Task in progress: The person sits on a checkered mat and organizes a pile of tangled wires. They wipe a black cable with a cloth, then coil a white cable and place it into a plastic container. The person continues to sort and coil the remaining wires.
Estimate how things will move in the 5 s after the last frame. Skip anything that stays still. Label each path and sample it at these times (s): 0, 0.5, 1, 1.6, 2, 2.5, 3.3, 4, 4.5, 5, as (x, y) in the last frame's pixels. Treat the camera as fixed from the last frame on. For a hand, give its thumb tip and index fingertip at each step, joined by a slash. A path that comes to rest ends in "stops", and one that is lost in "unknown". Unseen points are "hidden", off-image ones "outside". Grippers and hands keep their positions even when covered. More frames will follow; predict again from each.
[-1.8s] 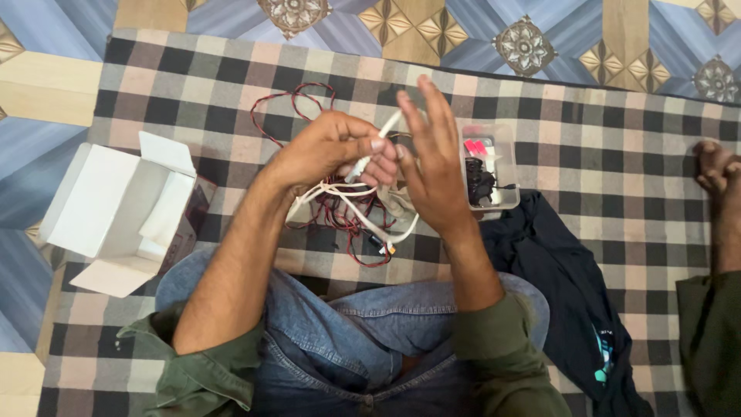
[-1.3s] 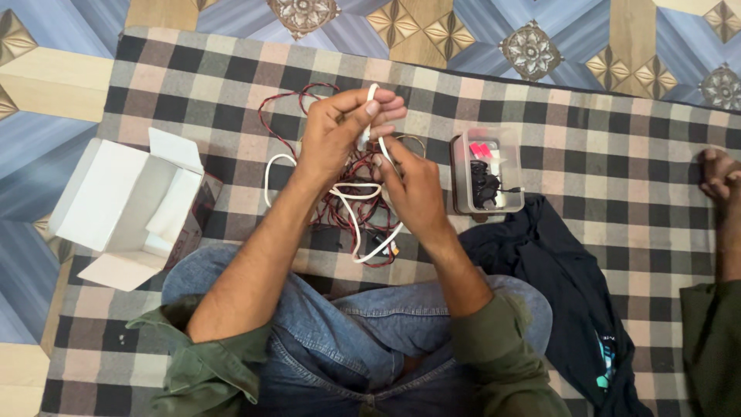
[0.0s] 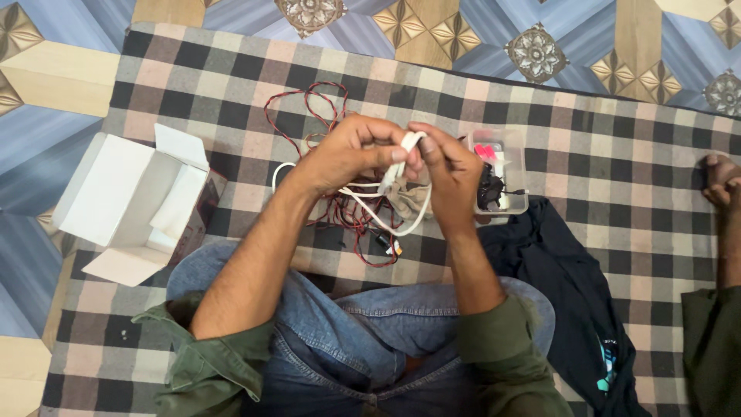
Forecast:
white cable: (391, 176) (395, 169) (400, 170) (367, 152) (383, 180) (388, 168) (398, 149) (355, 156) (382, 178) (386, 165)
left hand: (405, 153)/(414, 163) (402, 140)/(416, 138) (413, 140)/(424, 133) (369, 113)/(366, 105) (402, 154)/(405, 153) (395, 134)/(411, 135) (395, 132)/(401, 132) (349, 97)/(356, 85) (396, 130)/(397, 135) (390, 127)/(400, 126)
right hand: (424, 141)/(415, 129) (396, 155)/(400, 124) (405, 150)/(408, 124) (378, 169)/(376, 157) (419, 147)/(420, 138) (410, 140)/(398, 117) (412, 138)/(407, 120) (357, 176)/(357, 172) (376, 171)/(387, 160) (423, 143)/(420, 121)

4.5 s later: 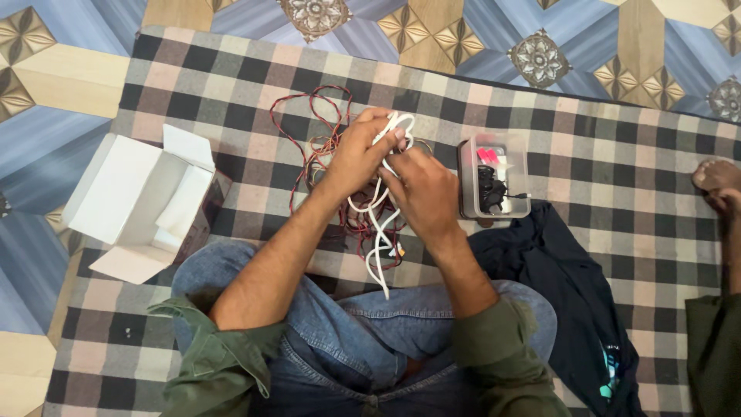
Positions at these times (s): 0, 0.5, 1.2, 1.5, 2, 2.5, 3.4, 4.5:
white cable: (384, 180) (388, 166) (408, 193) (391, 171) (392, 182) (416, 194) (370, 189) (362, 172)
left hand: (398, 132)/(399, 137) (393, 129)/(403, 128) (401, 139)/(373, 160) (359, 84)/(366, 114) (383, 119)/(390, 127) (407, 166)/(416, 186) (386, 122)/(392, 117) (368, 96)/(383, 105)
right hand: (379, 172)/(390, 162) (425, 145)/(422, 123) (417, 155)/(421, 109) (390, 156)/(389, 152) (393, 164)/(397, 165) (427, 146)/(426, 147) (396, 161)/(396, 165) (361, 190)/(361, 191)

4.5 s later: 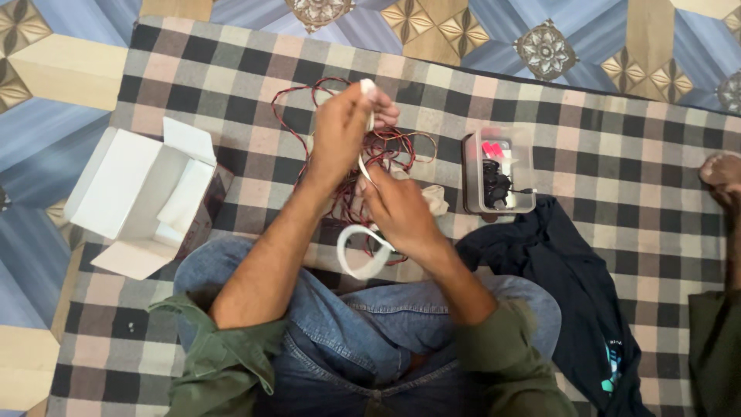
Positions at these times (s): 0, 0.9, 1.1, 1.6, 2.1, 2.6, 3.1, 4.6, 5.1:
white cable: (366, 168) (413, 147) (373, 121) (394, 191) (405, 173) (371, 114) (399, 142) (414, 160) (372, 133)
left hand: (372, 90)/(387, 100) (404, 116)/(427, 145) (358, 78)/(391, 87) (401, 134)/(392, 144) (407, 152)/(423, 177) (349, 72)/(383, 87) (397, 113)/(421, 138) (406, 131)/(426, 158) (368, 100)/(387, 107)
right hand: (365, 186)/(365, 188) (424, 138)/(408, 144) (380, 162)/(372, 170) (408, 151)/(413, 144) (410, 149)/(407, 160) (390, 160)/(383, 172) (419, 143)/(412, 115) (420, 147)/(409, 152) (389, 184)/(381, 179)

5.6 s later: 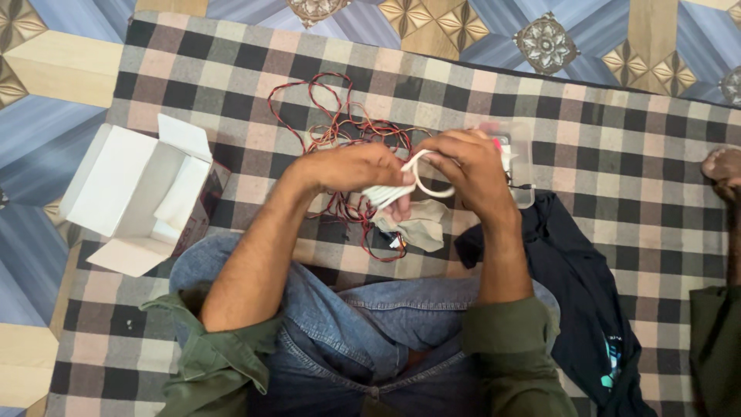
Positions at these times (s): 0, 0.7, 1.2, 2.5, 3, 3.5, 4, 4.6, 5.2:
white cable: (401, 185) (385, 122) (412, 167) (395, 164) (403, 154) (408, 152) (371, 99) (384, 120) (398, 129)
left hand: (412, 180)/(407, 210) (388, 96)/(412, 102) (417, 144)/(415, 172) (411, 124)/(409, 154) (409, 146)/(404, 152) (407, 145)/(414, 150) (362, 91)/(372, 89) (395, 122)/(391, 120) (403, 125)/(397, 114)
right hand: (427, 157)/(425, 146) (367, 186)/(370, 161) (432, 163)/(436, 149) (406, 143)/(403, 137) (418, 135)/(415, 129) (440, 128)/(413, 128) (382, 155)/(373, 143) (393, 162)/(398, 148) (415, 137)/(409, 144)

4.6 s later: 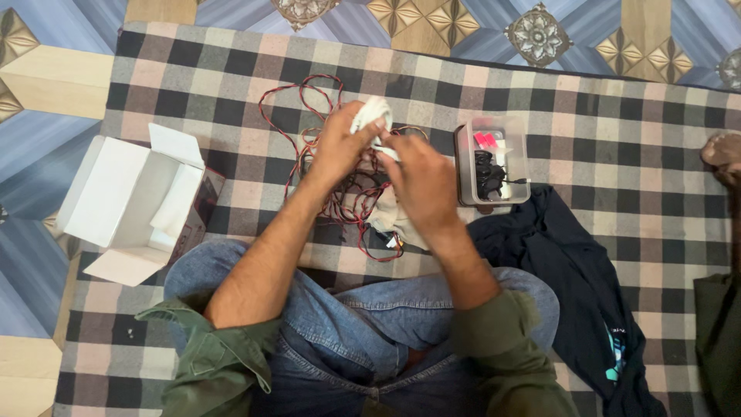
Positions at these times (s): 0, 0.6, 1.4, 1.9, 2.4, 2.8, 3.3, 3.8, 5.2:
white cable: (372, 120) (387, 128) (390, 137) (400, 150) (386, 154) (382, 154) (371, 130) (389, 140) (518, 162)
left hand: (383, 122)/(381, 120) (391, 125)/(384, 114) (394, 146)/(393, 137) (401, 157)/(403, 138) (389, 163)/(392, 149) (378, 157)/(378, 143) (374, 139)/(368, 122) (395, 165)/(405, 142) (382, 146)/(386, 138)
right hand: (383, 162)/(387, 148) (405, 136)/(399, 143) (400, 139)/(397, 127) (411, 144)/(399, 124) (484, 114)/(475, 113) (413, 135)/(419, 120) (387, 149)/(384, 140) (397, 162)/(391, 116) (526, 150)/(533, 139)

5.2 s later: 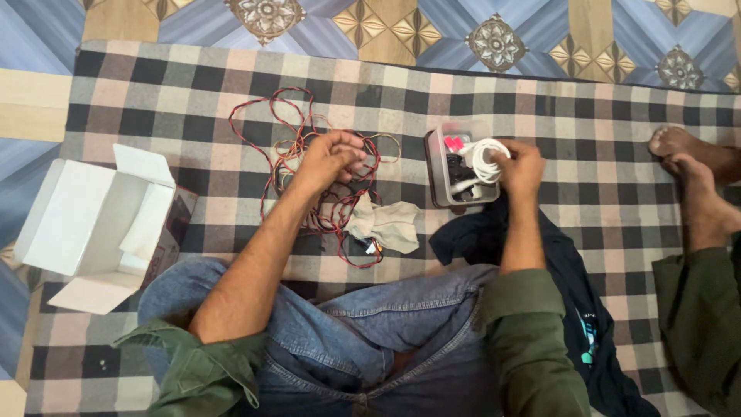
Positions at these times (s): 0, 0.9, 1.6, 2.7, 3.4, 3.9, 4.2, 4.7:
white cable: (485, 162) (462, 161) (464, 162) stops
left hand: (355, 154)/(359, 146) (353, 155)/(358, 147) (353, 156)/(358, 149) (355, 153)/(360, 144) (343, 143)/(348, 133) (331, 132)/(336, 123) (327, 129)/(331, 118) (328, 164)/(333, 160)
right hand: (492, 151)/(497, 141) (467, 152)/(473, 148) (476, 155)/(477, 148) (470, 176)/(473, 170) (479, 169)/(478, 164) (484, 182)/(479, 167) (484, 179)/(481, 163) (389, 211)/(389, 202)

